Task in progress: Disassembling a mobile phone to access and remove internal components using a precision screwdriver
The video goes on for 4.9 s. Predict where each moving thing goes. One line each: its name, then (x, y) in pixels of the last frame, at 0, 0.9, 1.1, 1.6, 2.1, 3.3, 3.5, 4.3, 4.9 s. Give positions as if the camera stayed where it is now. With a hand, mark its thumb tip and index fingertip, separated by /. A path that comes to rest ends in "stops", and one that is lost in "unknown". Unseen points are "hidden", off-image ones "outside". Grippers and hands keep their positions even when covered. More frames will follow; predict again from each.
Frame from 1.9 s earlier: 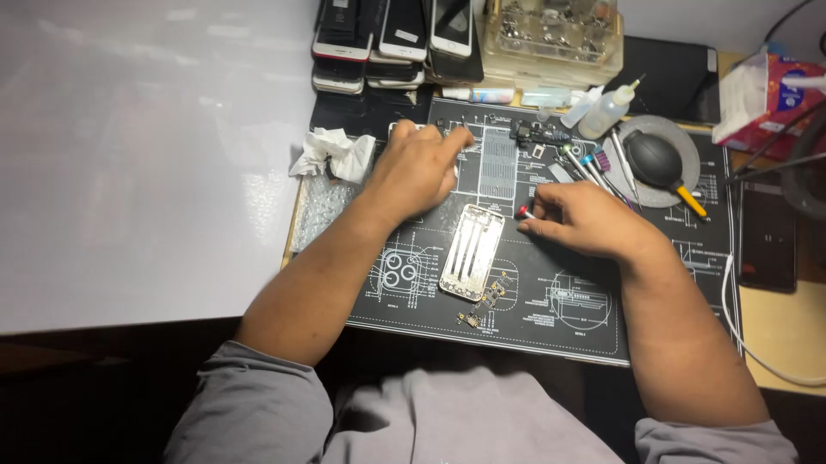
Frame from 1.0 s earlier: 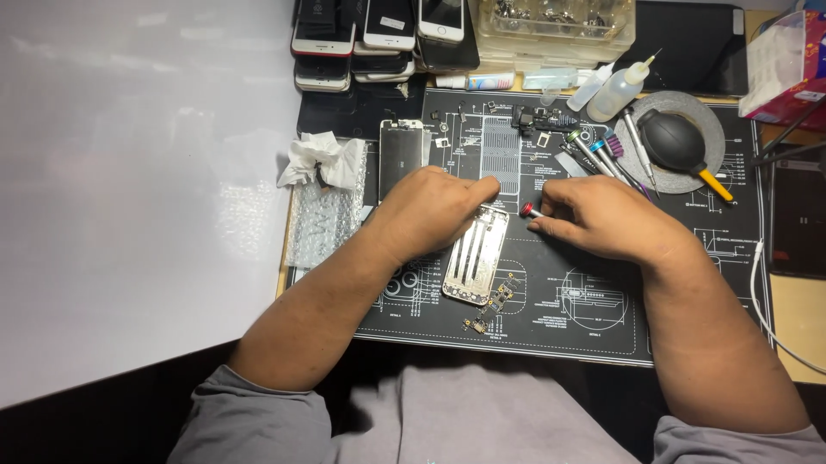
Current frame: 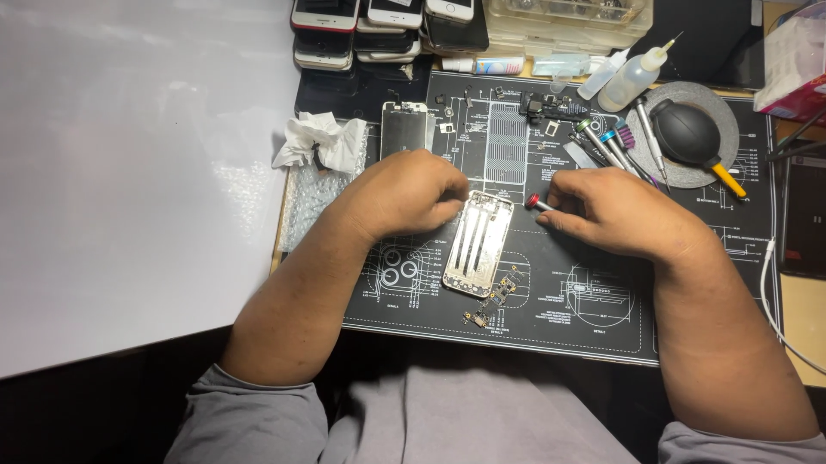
red-capped precision screwdriver: (545, 206) (543, 206) (542, 206) (543, 205) (587, 150) (548, 151) (573, 143) (551, 147) (562, 151)
left hand: (451, 203)/(452, 210) (478, 199)/(468, 196) (479, 204)/(470, 192) (455, 163)/(444, 159) (452, 166)/(444, 164) (452, 135)/(473, 116) (454, 136)/(474, 117) (457, 139)/(476, 120) (485, 168)/(486, 147)
right hand: (543, 222)/(557, 213) (549, 219)/(558, 211) (547, 221)/(557, 211) (548, 219)/(557, 211) (586, 171)/(589, 156) (528, 151)/(520, 139) (555, 153)/(544, 138) (536, 145)/(525, 131) (544, 154)/(526, 142)

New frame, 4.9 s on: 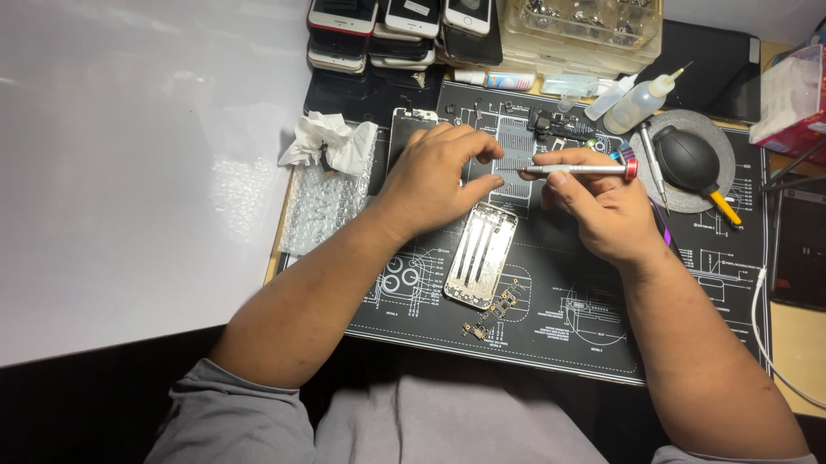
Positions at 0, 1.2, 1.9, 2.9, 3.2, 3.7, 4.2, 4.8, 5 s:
silver phone rear housing: (480, 256) (480, 256) (463, 233) stops
red-capped precision screwdriver: (572, 170) (575, 170) (560, 201) (520, 217) (519, 218) (519, 218) (514, 217) (523, 226) (506, 209)
left hand: (494, 182)/(497, 161) (485, 176)/(479, 178) (453, 197)/(441, 208) (457, 192)/(443, 209) stops
right hand: (554, 172)/(536, 158) (552, 174)/(543, 159) (557, 216)/(543, 193) (527, 224)/(517, 212) (525, 224)/(517, 211) (524, 223)/(515, 210) (519, 226)/(509, 213) (511, 222)/(517, 216) (517, 212)/(521, 218)

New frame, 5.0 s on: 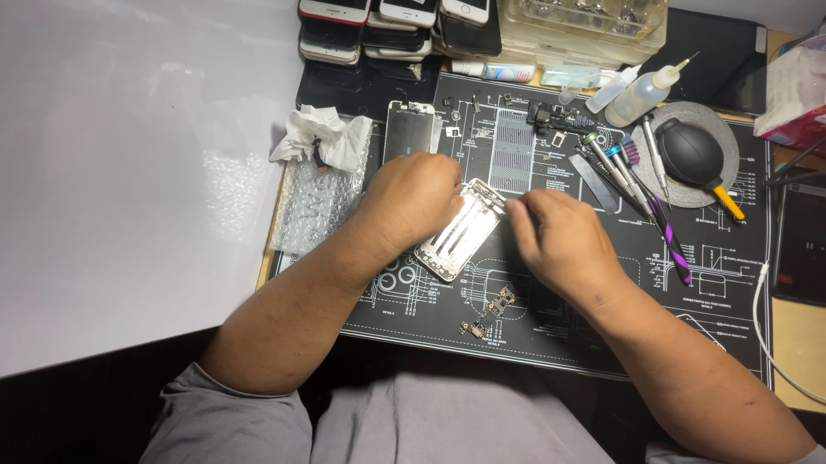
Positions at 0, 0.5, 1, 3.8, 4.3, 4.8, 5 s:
red-capped precision screwdriver: (503, 205) (510, 215) (506, 213) (583, 229) stops
left hand: (458, 186)/(441, 201) (453, 186)/(442, 201) (445, 183)/(438, 203) (463, 161)/(454, 140) (463, 158)/(452, 137) (460, 173)/(455, 152) (455, 172)/(449, 149)

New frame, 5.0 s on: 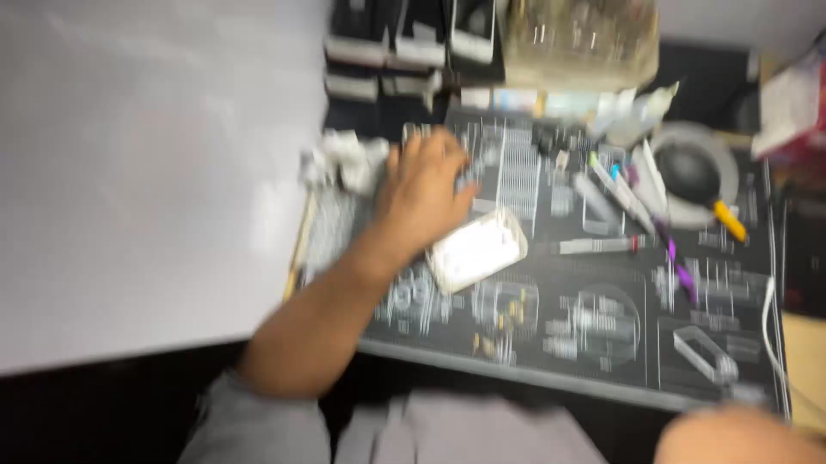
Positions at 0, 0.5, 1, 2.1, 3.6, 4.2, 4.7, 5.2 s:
silver phone rear housing: (478, 250) (478, 250) (478, 250) (478, 250) (478, 250) (498, 274) (494, 272) (490, 273)
red-capped precision screwdriver: (591, 246) (591, 246) (591, 246) (577, 261) (580, 260) (581, 260) hidden hidden
left hand: (467, 212)/(461, 192) (468, 211)/(465, 194) (465, 206)/(468, 194) (459, 216)/(462, 221) (497, 238)/(493, 241) (502, 244)/(503, 223) (498, 241)/(501, 225) (492, 233)/(496, 234)
right hand: (640, 438)/(641, 429) (706, 343)/(707, 338) (693, 381)/(705, 414) (594, 276)/(600, 263) (594, 275)/(591, 263) (594, 275)/(591, 264) (554, 259)/(539, 249) (538, 260)/(523, 250)

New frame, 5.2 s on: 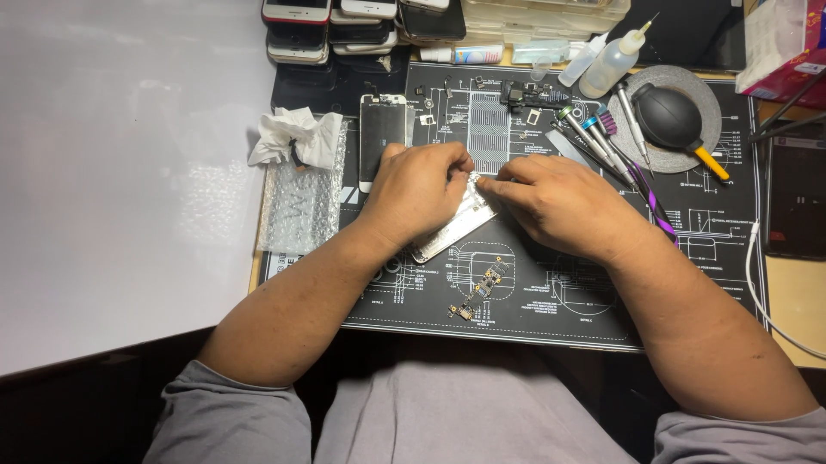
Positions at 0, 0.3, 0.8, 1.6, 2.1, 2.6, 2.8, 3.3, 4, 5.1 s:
left hand: (459, 177)/(465, 177) (460, 183)/(465, 176) (463, 180)/(464, 185) (461, 174)/(460, 187) (463, 176)/(460, 185) (459, 180)/(460, 187) (458, 180)/(458, 190) (459, 178)/(458, 192) (463, 176)/(460, 188) (468, 188)/(462, 184)

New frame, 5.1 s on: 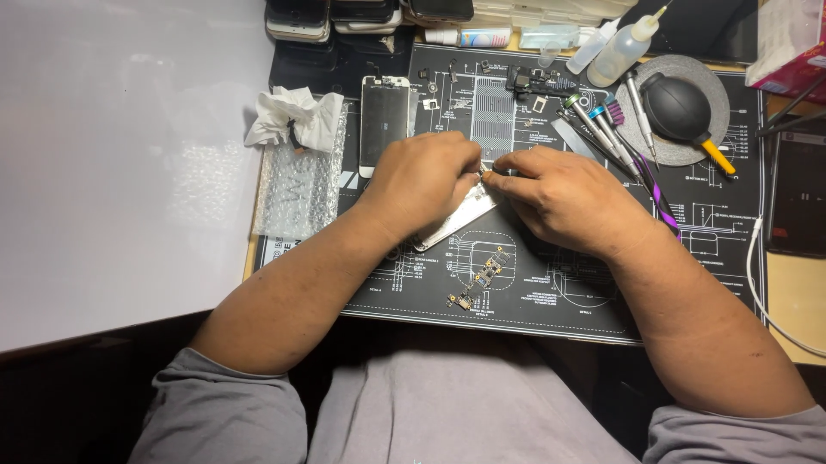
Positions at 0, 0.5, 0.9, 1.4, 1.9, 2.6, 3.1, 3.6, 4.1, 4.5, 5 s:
red-capped precision screwdriver: hidden hidden hidden (617, 196) (617, 196) (617, 196) (617, 196) (551, 176) (558, 147) (555, 142) (530, 165)
left hand: (470, 176)/(465, 173) (469, 176)/(469, 163) (456, 173)/(466, 175) (457, 178)/(459, 182) (458, 173)/(456, 184) (456, 169)/(460, 185) (453, 180)/(442, 187) (450, 186)/(458, 189) (451, 153)/(462, 149) (454, 181)/(463, 179) (462, 192)/(463, 197)
right hand: (512, 192)/(497, 187) (512, 191)/(493, 181) (512, 188)/(492, 180) (510, 189)/(497, 181) (511, 187)/(498, 179) (513, 187)/(494, 179) (595, 173)/(584, 157) (558, 185)/(570, 179) (566, 161)/(568, 155) (562, 159)/(564, 146) (538, 180)/(539, 165)

